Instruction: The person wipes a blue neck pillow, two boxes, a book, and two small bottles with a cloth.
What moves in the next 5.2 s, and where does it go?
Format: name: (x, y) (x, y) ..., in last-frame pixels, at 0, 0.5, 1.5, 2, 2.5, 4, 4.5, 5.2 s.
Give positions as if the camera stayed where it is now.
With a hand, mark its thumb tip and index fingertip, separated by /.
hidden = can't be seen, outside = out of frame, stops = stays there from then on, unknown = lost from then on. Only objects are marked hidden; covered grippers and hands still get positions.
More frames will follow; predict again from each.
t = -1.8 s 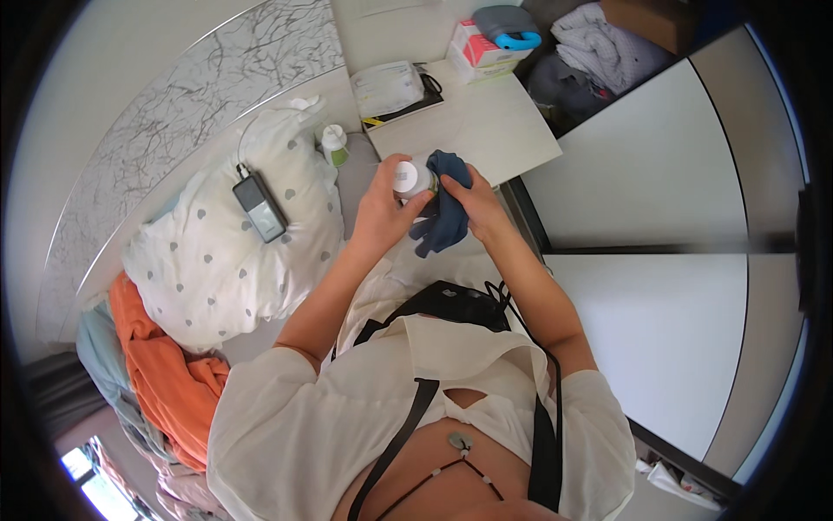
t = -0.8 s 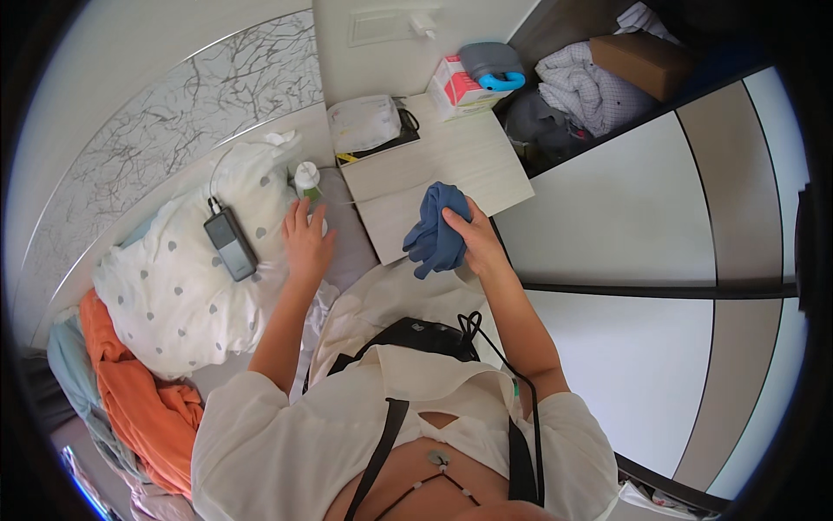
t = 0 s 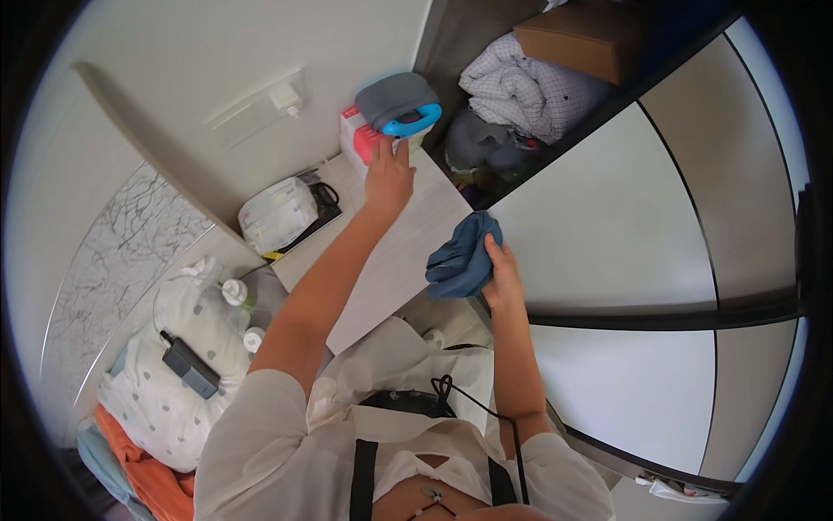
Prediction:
blue cloth: (463, 257) (471, 279) (370, 347) (388, 355) (439, 345) (410, 351) (431, 343) (420, 311)
blue and gray neck pillow: (398, 103) (399, 100) (337, 340) (361, 370) (350, 367) (344, 336) (356, 361) (368, 392)
left hand: (412, 170)/(406, 145) (402, 132)/(399, 123) (365, 364)/(354, 346) (372, 377)/(368, 351) (292, 355)/(310, 349) (298, 350)/(314, 320) (321, 368)/(307, 309) (340, 393)/(336, 324)
right hand: (490, 234)/(480, 228) (489, 261)/(488, 252) (371, 367)/(381, 347) (389, 368)/(401, 335) (468, 340)/(456, 310) (406, 352)/(424, 303) (413, 360)/(439, 307) (416, 339)/(427, 290)

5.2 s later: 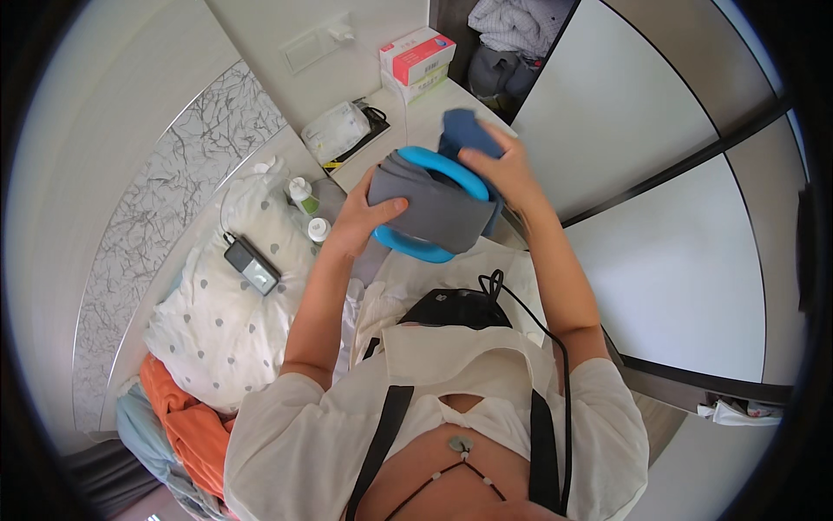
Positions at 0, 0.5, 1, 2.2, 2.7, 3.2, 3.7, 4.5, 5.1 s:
blue cloth: (465, 137) (446, 167) (420, 218) (470, 158) (474, 94) (453, 81) (501, 116) (445, 158) (386, 182)
blue and gray neck pillow: (431, 204) (395, 172) (349, 201) (319, 291) stops
pink and white box: (418, 55) (418, 55) (418, 55) (418, 55) (418, 55) (414, 58) (456, 61) (396, 185) (431, 171)
left hand: (406, 199)/(398, 165) (366, 178)/(378, 176) (331, 210)/(327, 206) (414, 173)/(413, 160) (420, 76)/(406, 78) (402, 71)/(390, 82) (442, 87)/(426, 79) (389, 220)/(357, 199) (406, 217)/(374, 181)
right hand: (465, 153)/(467, 126) (440, 178)/(448, 147) (427, 227)/(413, 209) (483, 136)/(481, 128) (479, 66)/(481, 70) (451, 53)/(457, 57) (508, 85)/(509, 84) (442, 169)/(448, 135) (413, 198)/(388, 174)

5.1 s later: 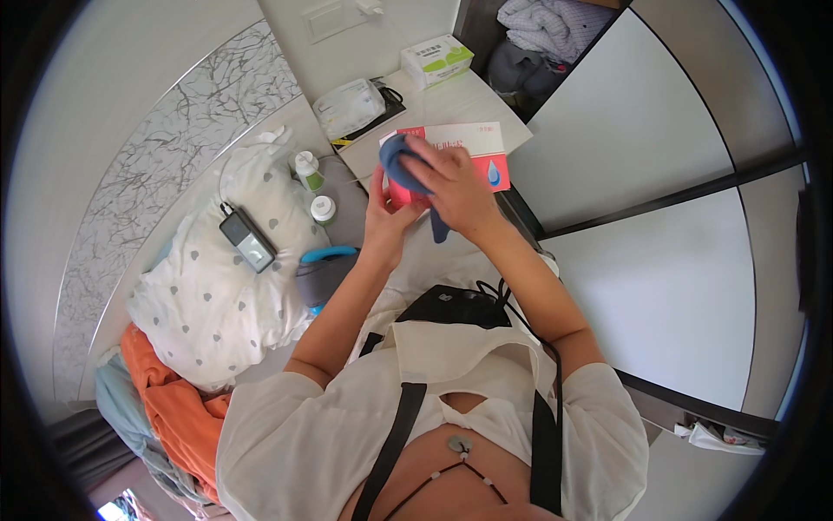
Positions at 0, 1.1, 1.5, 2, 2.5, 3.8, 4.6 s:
blue cloth: (405, 165) (418, 159) (457, 132) (522, 166) (504, 195) (449, 169) (529, 189)
pink and white box: (453, 160) (465, 153) (448, 148) (456, 145) (458, 136) (452, 172) (462, 170)
left hand: (421, 204)/(388, 163) (423, 189)/(399, 151) (419, 189)/(388, 146) (411, 185)/(392, 143) (405, 172)/(397, 137) (414, 176)/(433, 188) (417, 214)/(416, 167)
right hand: (430, 185)/(409, 157) (441, 183)/(420, 152) (472, 163)/(464, 130) (530, 141)/(533, 127) (513, 151)/(506, 144) (467, 198)/(450, 175) (527, 158)/(519, 149)

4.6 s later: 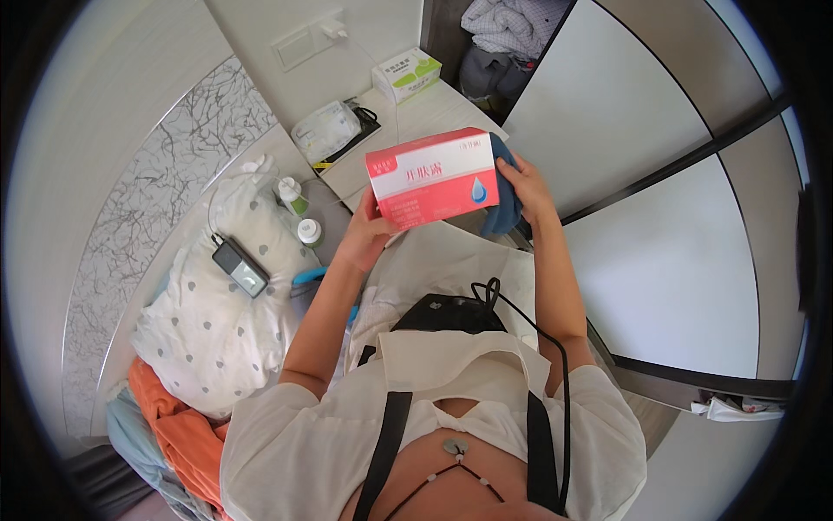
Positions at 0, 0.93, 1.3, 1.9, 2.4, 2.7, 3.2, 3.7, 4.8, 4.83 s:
blue cloth: (505, 189) (437, 190) (466, 185) (417, 215) (462, 221) (454, 225) (458, 229) (441, 220) (449, 203) (448, 201)
pink and white box: (433, 178) (428, 185) (408, 186) (414, 197) (416, 203) (392, 207) (395, 189) (376, 193) (397, 196) (396, 199)
left hand: (396, 226)/(391, 181) (397, 216)/(392, 172) (398, 212)/(378, 163) (412, 227)/(385, 175) (405, 223)/(402, 181) (380, 221)/(361, 177) (399, 200)/(356, 174) (394, 207)/(356, 168) (390, 230)/(357, 161) (391, 233)/(357, 163)
right hand: (499, 158)/(491, 151) (440, 197)/(437, 167) (465, 176)/(466, 152) (422, 227)/(407, 208) (451, 200)/(450, 182) (445, 219)/(438, 204) (448, 221)/(443, 205) (432, 216)/(416, 188) (442, 191)/(441, 163) (444, 189)/(443, 160)

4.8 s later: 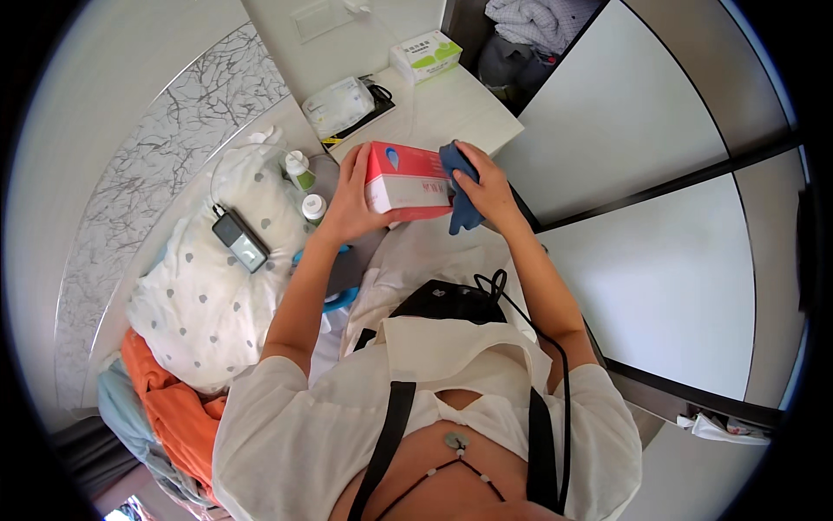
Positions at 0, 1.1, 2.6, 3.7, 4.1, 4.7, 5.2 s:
blue cloth: (461, 188) (483, 215) (495, 160) (499, 160) (510, 183) (509, 202) (455, 184)
pink and white box: (407, 181) (423, 168) (375, 198) stops
green and white box: (426, 55) (426, 55) (426, 55) (442, 81) (470, 120) (424, 154) (387, 177)
left hand: (400, 215)/(370, 141) (406, 206)/(353, 138) (436, 124)/(433, 111) (435, 109)/(440, 112) (452, 133)/(459, 139) (406, 187)/(409, 197) (378, 210)/(385, 220)
right hand: (457, 175)/(459, 146) (478, 163)/(466, 165) (502, 133)/(494, 134) (508, 139)/(502, 137) (523, 158)/(517, 156) (522, 175)/(513, 169) (453, 164)/(451, 151)

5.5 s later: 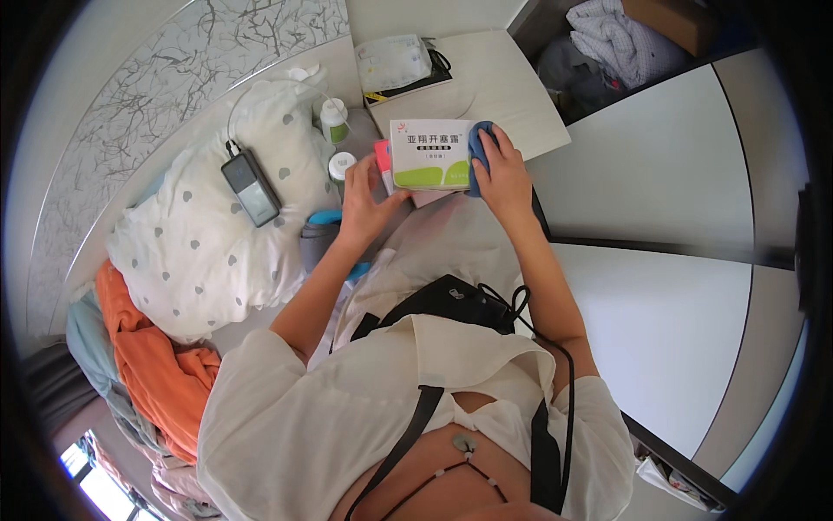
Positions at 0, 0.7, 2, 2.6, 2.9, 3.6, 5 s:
blue cloth: (479, 154) (421, 137) (456, 126) (479, 138) (489, 170) (497, 186) (434, 148)
green and white box: (432, 154) (444, 149) (434, 150) (437, 149) (442, 148) (443, 148) (414, 145)
left hand: (401, 198)/(374, 160) (415, 199)/(385, 127) (415, 195)/(384, 129) (416, 194)/(384, 129) (416, 193)/(385, 128) (478, 179)/(468, 105) (422, 180)/(400, 101)
right hand: (479, 162)/(484, 134) (429, 161)/(418, 133) (445, 146)/(443, 118) (480, 129)/(481, 109) (492, 141)/(483, 135) (498, 159)/(496, 144) (436, 130)/(422, 102)

